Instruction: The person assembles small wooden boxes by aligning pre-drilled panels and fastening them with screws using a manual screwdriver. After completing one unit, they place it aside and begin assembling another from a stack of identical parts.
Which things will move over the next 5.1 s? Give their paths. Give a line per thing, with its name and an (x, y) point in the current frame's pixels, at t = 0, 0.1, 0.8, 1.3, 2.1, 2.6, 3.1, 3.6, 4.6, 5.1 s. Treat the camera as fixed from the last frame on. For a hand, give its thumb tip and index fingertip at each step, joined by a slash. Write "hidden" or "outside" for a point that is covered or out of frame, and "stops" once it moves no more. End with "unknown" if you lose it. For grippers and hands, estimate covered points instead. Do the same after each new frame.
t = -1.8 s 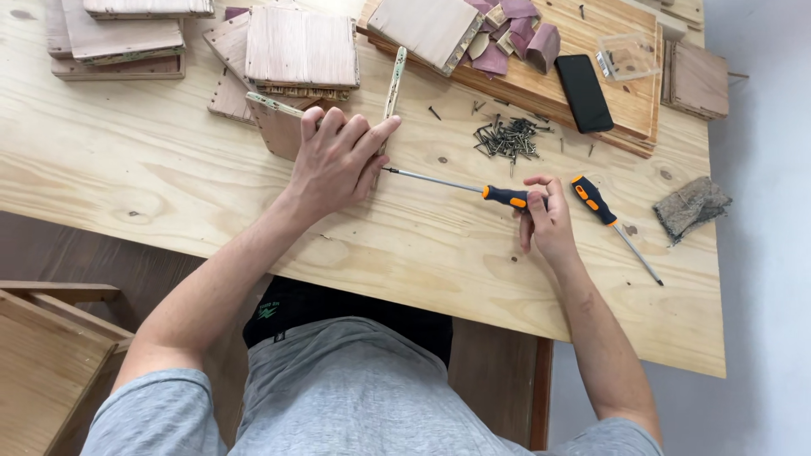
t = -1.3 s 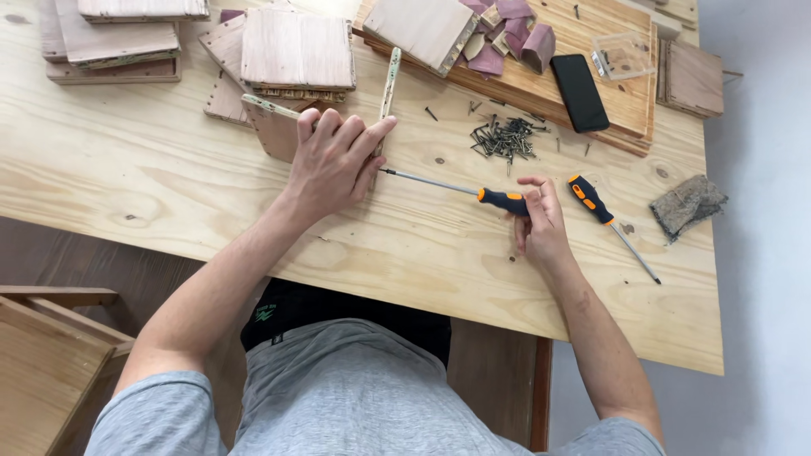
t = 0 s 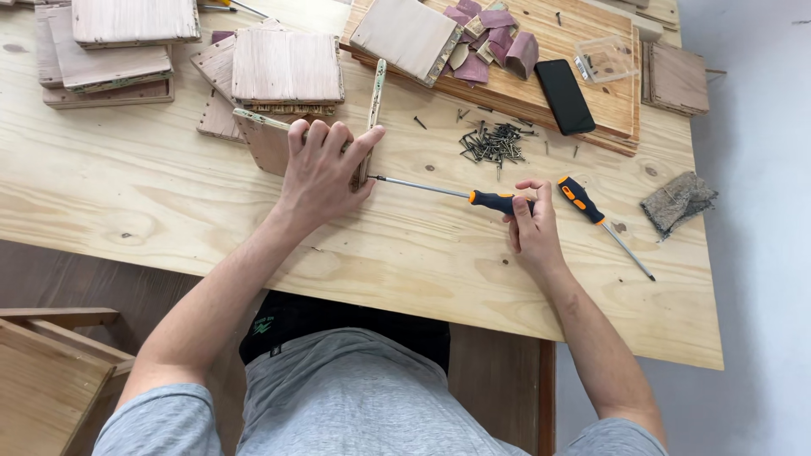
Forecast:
right hand: (517, 197)/(518, 190) (518, 198)/(521, 185) (517, 200)/(521, 186) (513, 205)/(522, 188) (524, 187)/(519, 186) (516, 198)/(533, 167) (516, 202)/(531, 157) (526, 189)/(530, 160) (515, 198)/(517, 183) (517, 199)/(506, 193)

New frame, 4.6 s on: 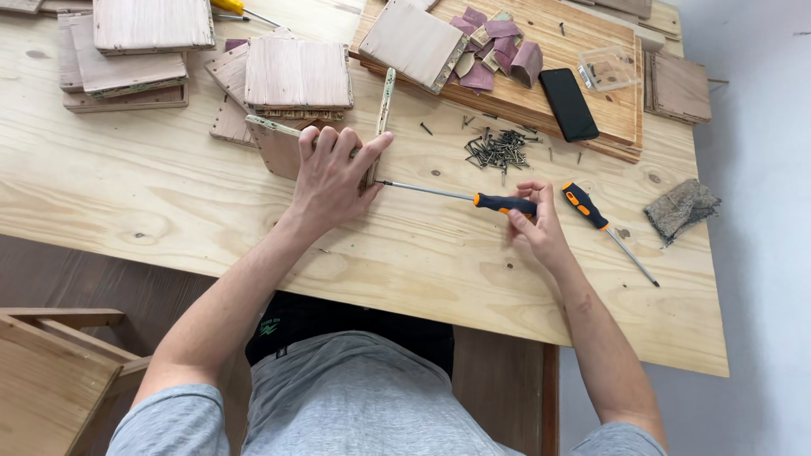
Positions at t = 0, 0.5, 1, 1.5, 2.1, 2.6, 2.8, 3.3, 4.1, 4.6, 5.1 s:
black and orange screwdriver: (478, 200) (481, 202) (480, 195) (481, 195) (478, 197) (480, 197) (482, 197) (481, 203) (476, 205) (459, 202) (456, 205)
L-shaped plywood panel assembly: (335, 139) (336, 138) (337, 139) (337, 139) (336, 140) (332, 143) (332, 142) (333, 141) (337, 135) (323, 129) (318, 129)
small dark screw: (381, 182) (382, 182) (382, 181) (385, 182) (384, 182) (383, 181) (382, 180) (383, 181) (384, 179) (363, 174) (362, 178)
left hand: (374, 189)/(389, 136) (375, 187)/(388, 135) (375, 186)/(389, 134) (380, 169)/(362, 157) (380, 169)/(360, 158) (377, 166)/(359, 158) (378, 167)/(359, 159) (379, 168)/(360, 159) (382, 165)/(362, 158) (363, 156)/(340, 149) (360, 159)/(336, 153)
right hand: (521, 204)/(522, 189) (522, 204)/(511, 198) (516, 184)/(507, 196) (519, 201)/(519, 187) (526, 188)/(512, 195) (525, 187)/(519, 201) (516, 206)/(520, 190) (510, 206)/(514, 199) (500, 195)/(495, 222) (475, 210)/(470, 196) (476, 200)/(470, 205)

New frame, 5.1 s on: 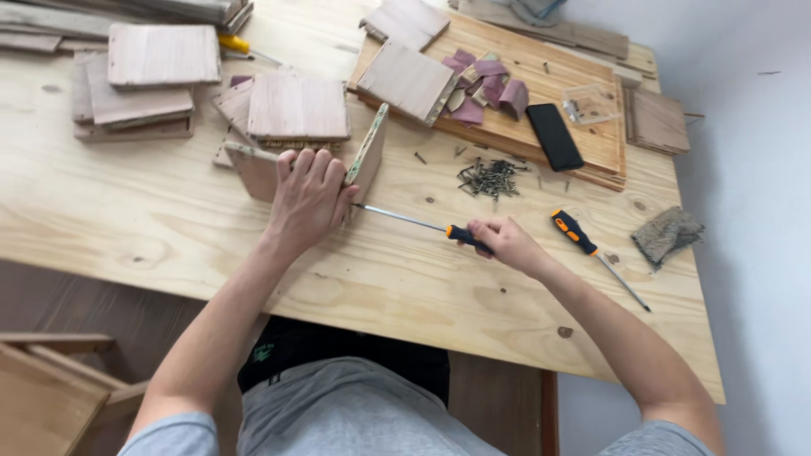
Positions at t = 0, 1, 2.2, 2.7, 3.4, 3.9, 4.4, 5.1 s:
L-shaped plywood panel assembly: (316, 160) (314, 162) (324, 174) stops
small dark screw: (357, 205) (353, 205) (372, 213) stops
left hand: (356, 188)/(333, 182) (354, 188)/(333, 179) (370, 195)/(348, 189) (355, 196)/(343, 183) (359, 191)/(344, 180) stops
right hand: (468, 227)/(463, 231) (460, 239)/(457, 224) (477, 245)/(475, 231) (474, 246)/(474, 228) (478, 232)/(472, 234) (473, 234)/(468, 230) (473, 241)/(468, 225) (477, 229)/(477, 249)

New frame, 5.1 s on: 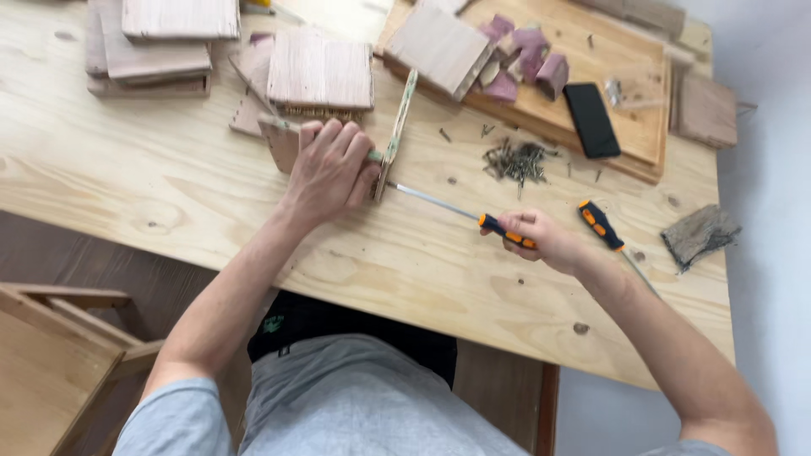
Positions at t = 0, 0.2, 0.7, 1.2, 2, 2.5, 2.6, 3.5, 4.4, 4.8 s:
black and orange screwdriver: (482, 220) (486, 213) (486, 210) (491, 206) (484, 215) (485, 213) (484, 214) (481, 217) (485, 212) (480, 217)
left hand: (382, 162)/(367, 149) (380, 166)/(364, 153) (368, 191)/(362, 153) stops
right hand: (501, 213)/(500, 234) (501, 227)/(501, 205) (499, 223)/(498, 203) (503, 220)/(504, 199) (497, 218)/(493, 214) (503, 215)/(494, 207) (503, 205)/(499, 223) (495, 220)/(488, 210) (499, 221)/(499, 205) (496, 225)/(484, 222)

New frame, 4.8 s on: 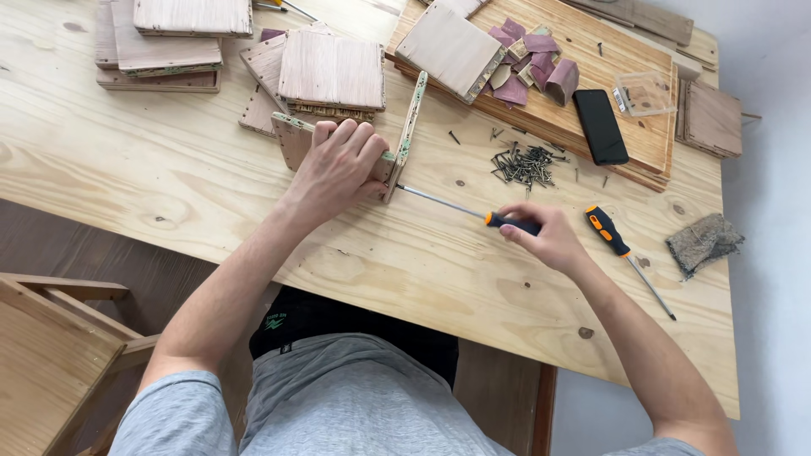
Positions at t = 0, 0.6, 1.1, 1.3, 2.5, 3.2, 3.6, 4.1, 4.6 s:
small dark screw: hidden hidden hidden hidden hidden (431, 152) (412, 166) (408, 172) (408, 172)
left hand: (379, 191)/(375, 152) (375, 194)/(375, 154) (381, 195)/(376, 153) (380, 191)/(376, 153) (381, 190)/(378, 152) (395, 173)/(387, 150) (396, 170)/(387, 154) (399, 172)/(389, 156) (400, 176)/(389, 152)
right hand: (504, 227)/(492, 225) (504, 223)/(504, 208) (511, 231)/(516, 222) (500, 236)/(510, 225) (497, 161)/(496, 157) (430, 154)/(427, 140) (412, 173)/(418, 164) (407, 177)/(412, 172) (491, 248)/(510, 213)

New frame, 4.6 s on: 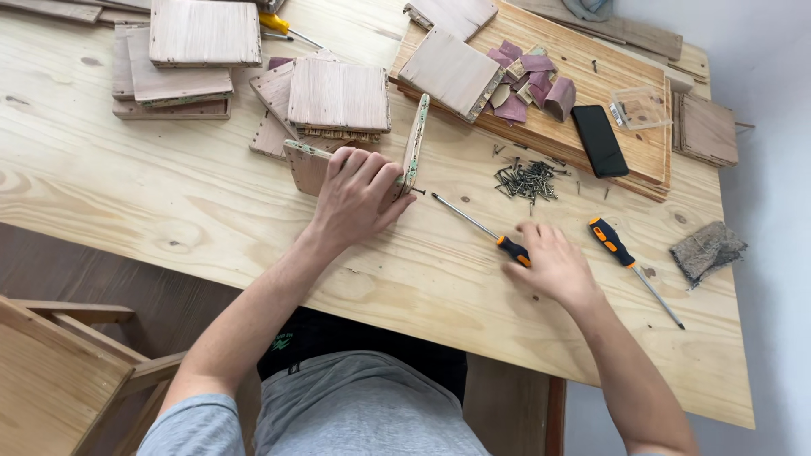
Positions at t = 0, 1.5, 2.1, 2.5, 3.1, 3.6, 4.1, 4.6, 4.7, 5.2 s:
black and orange screwdriver: (499, 239) (520, 231) (516, 219) (513, 220) (516, 217) (514, 220) (513, 222) (513, 221) (516, 214) (508, 223)
left hand: (411, 196)/(399, 173) (415, 191)/(413, 188) (408, 190)/(394, 178) (407, 192)/(391, 181) stops
right hand: (500, 263)/(517, 228) (534, 240)/(540, 227) (548, 232)/(548, 216) (548, 237)/(572, 203) (557, 231)/(577, 203) (568, 227)/(567, 210) (572, 229)/(568, 207) (567, 227)/(551, 219) (557, 235)/(558, 213) (562, 223)/(545, 241)

